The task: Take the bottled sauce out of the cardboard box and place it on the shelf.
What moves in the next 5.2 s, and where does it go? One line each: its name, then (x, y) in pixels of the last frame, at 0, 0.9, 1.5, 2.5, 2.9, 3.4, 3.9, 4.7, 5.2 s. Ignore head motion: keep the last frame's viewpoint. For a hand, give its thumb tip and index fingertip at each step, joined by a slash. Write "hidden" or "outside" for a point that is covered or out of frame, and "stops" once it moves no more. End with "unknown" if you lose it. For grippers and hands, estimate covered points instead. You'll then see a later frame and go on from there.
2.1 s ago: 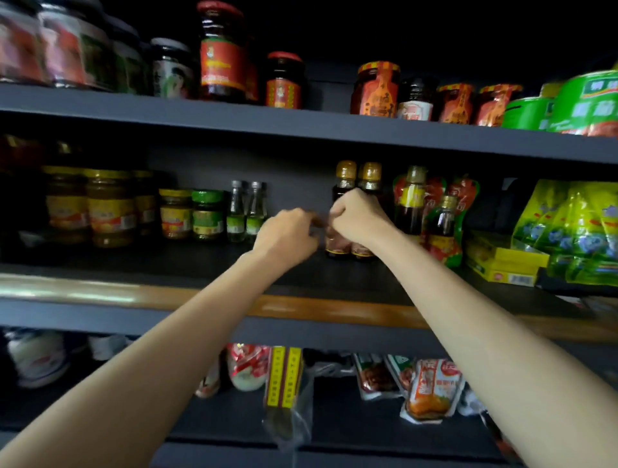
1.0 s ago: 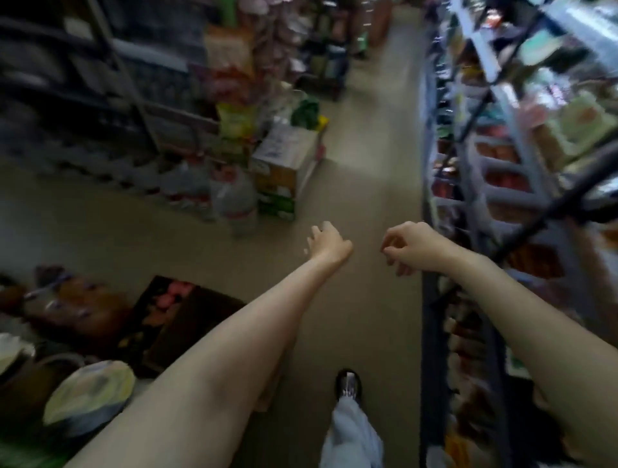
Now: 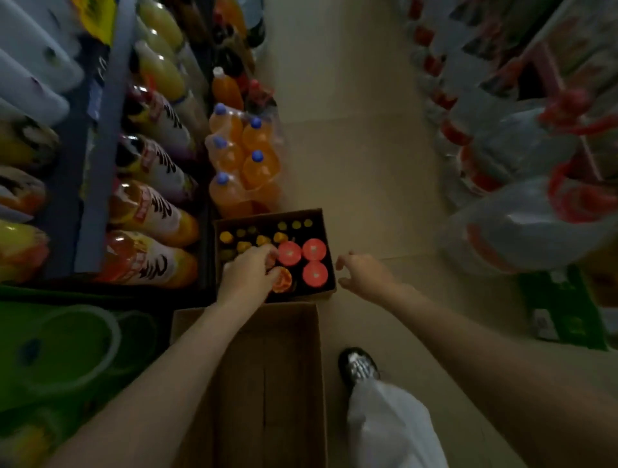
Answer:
short red-lidded sauce jar: (289, 255) (288, 251) (225, 271) hidden hidden hidden hidden hidden hidden
tall red-lidded sauce jar: (314, 251) (308, 225) hidden hidden hidden hidden hidden hidden hidden
left hand: (280, 265)/(280, 254) (291, 248)/(278, 228) (242, 265)/(228, 258) unknown
right hand: (343, 278)/(340, 265) (312, 237)/(303, 214) (290, 264)/(271, 245) unknown

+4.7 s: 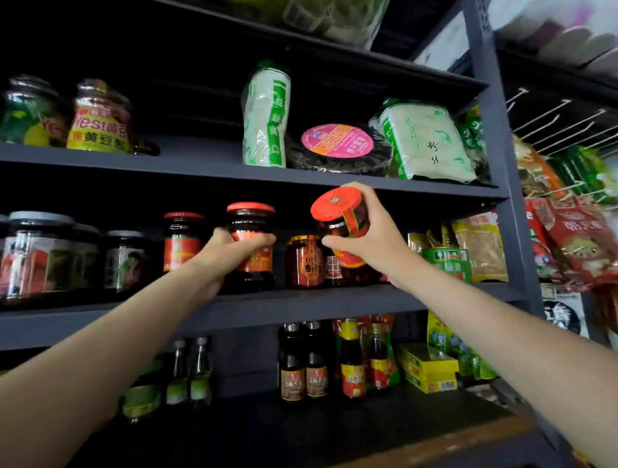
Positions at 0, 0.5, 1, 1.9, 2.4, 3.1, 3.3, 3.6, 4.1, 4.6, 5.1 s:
short red-lidded sauce jar: (251, 247) (286, 255) (285, 255) (253, 257) (241, 258) (231, 260) (229, 260) (221, 253) stops
tall red-lidded sauce jar: (348, 234) (336, 248) (334, 249) (311, 250) (308, 246) (308, 246) (308, 246) (307, 250) (260, 247) (188, 248) (184, 250)
left hand: (277, 237)/(254, 235) (309, 242)/(273, 239) (300, 274)/(286, 258) (265, 275)/(255, 263) (186, 226)/(195, 215) (178, 260)/(177, 209) (175, 255)/(175, 208) (175, 241)/(194, 209) (165, 236)/(177, 220) (163, 248)/(168, 236) (168, 258)/(168, 239)
right hand: (321, 240)/(337, 189) (316, 230)/(328, 216) (318, 260)/(324, 237) (289, 272)/(306, 247) (270, 241)/(277, 208) (225, 269)/(232, 227) (226, 257)/(245, 210) (306, 246)/(317, 240) (227, 277)/(252, 249) (141, 275)/(187, 252) (167, 279)/(184, 257)

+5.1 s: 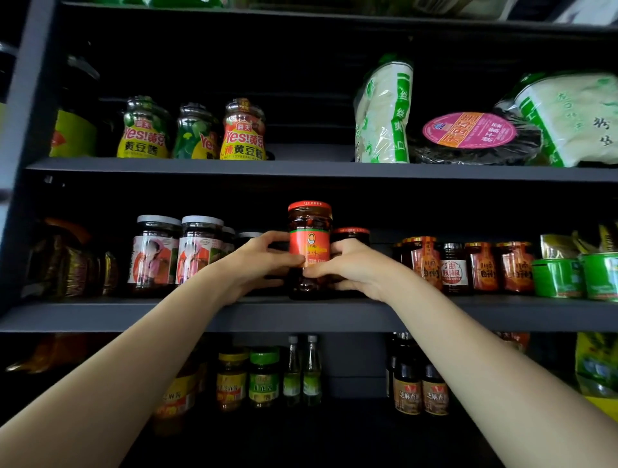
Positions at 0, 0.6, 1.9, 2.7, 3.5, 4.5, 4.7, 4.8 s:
short red-lidded sauce jar: (351, 249) (351, 249) (354, 261) (421, 256) stops
tall red-lidded sauce jar: (310, 250) (295, 248) (297, 251) (316, 251) (316, 251) (345, 252) (335, 251) (324, 251)
short red-lidded sauce jar: hidden hidden hidden (356, 260) (380, 264) (396, 253) stops
left hand: (303, 258)/(298, 240) (286, 262)/(284, 249) (309, 268)/(289, 247) (331, 265)/(305, 243) (329, 264)/(307, 242) (357, 265)/(344, 249) (351, 265)/(328, 239) (343, 257)/(313, 230)
right hand: (303, 278)/(311, 257) (272, 276)/(294, 255) (332, 256)/(359, 222) (351, 246)/(344, 213) (370, 259)/(355, 250) (344, 249)/(345, 200) (346, 255)/(347, 205) (339, 258)/(341, 208)

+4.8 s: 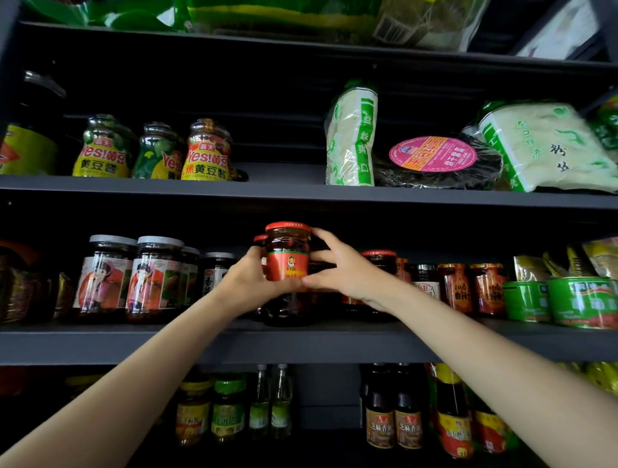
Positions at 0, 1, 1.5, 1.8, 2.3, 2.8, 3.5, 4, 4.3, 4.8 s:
tall red-lidded sauce jar: (288, 273) (244, 273) (244, 273) (243, 273) (297, 270) (315, 275) (294, 272) (283, 273) (283, 273) (288, 271)
short red-lidded sauce jar: hidden (316, 286) (322, 287) (329, 288) (332, 293) (332, 293) (332, 293) (335, 287) (336, 289) (329, 281)
left hand: (303, 281)/(276, 251) (257, 278)/(237, 252) (259, 276)/(239, 252) (259, 276)/(240, 253) (308, 281)/(290, 259) (324, 280)/(302, 268) (315, 268)/(276, 253) (304, 271)/(273, 260) stops
right hand: (300, 281)/(306, 229) (315, 300)/(305, 281) (327, 307)/(318, 287) (329, 295)/(323, 278) (364, 254)/(333, 257) (322, 289)/(315, 223) (326, 276)/(310, 262) (332, 301)/(327, 280) (330, 299)/(329, 280) (342, 260)/(325, 249)

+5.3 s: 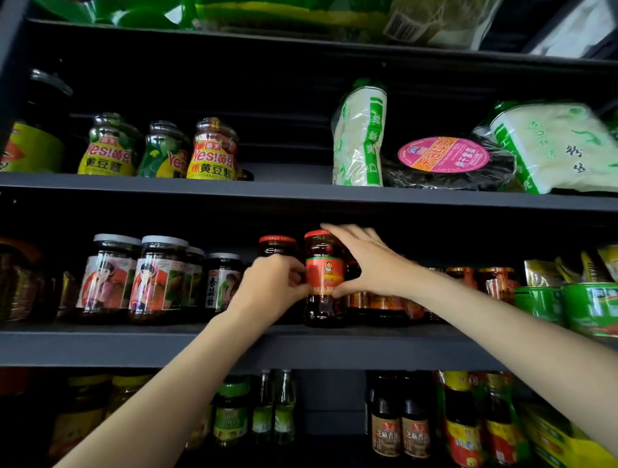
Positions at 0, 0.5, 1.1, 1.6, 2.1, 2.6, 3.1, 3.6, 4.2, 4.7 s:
tall red-lidded sauce jar: (324, 277) (323, 282) (321, 284) (317, 285) (310, 294) hidden hidden hidden hidden hidden
left hand: (311, 282)/(303, 272) (268, 269)/(289, 240) (258, 271)/(285, 241) (260, 274)/(286, 246) (241, 254)/(260, 242) unknown
right hand: (327, 295)/(318, 220) (327, 292)/(317, 238) (355, 303)/(313, 296) (341, 303)/(327, 293) (322, 272)/(286, 269) unknown

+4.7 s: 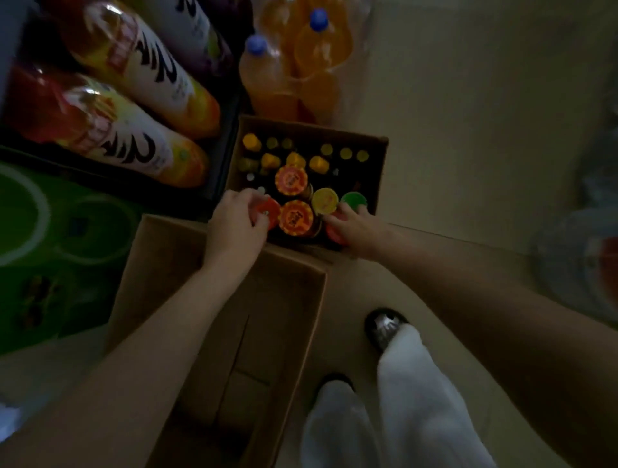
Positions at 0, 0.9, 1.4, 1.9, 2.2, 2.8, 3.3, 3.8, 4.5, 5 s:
tall red-lidded sauce jar: (339, 230) (147, 226) (166, 231) hidden hidden hidden hidden hidden hidden hidden
short red-lidded sauce jar: (267, 213) (253, 213) (228, 193) hidden hidden hidden hidden hidden hidden hidden
left hand: (262, 208)/(264, 194) (178, 220)/(164, 202) (197, 219)/(176, 209) unknown
right hand: (343, 240)/(322, 208) (251, 207)/(241, 189) (242, 219)/(215, 177) unknown

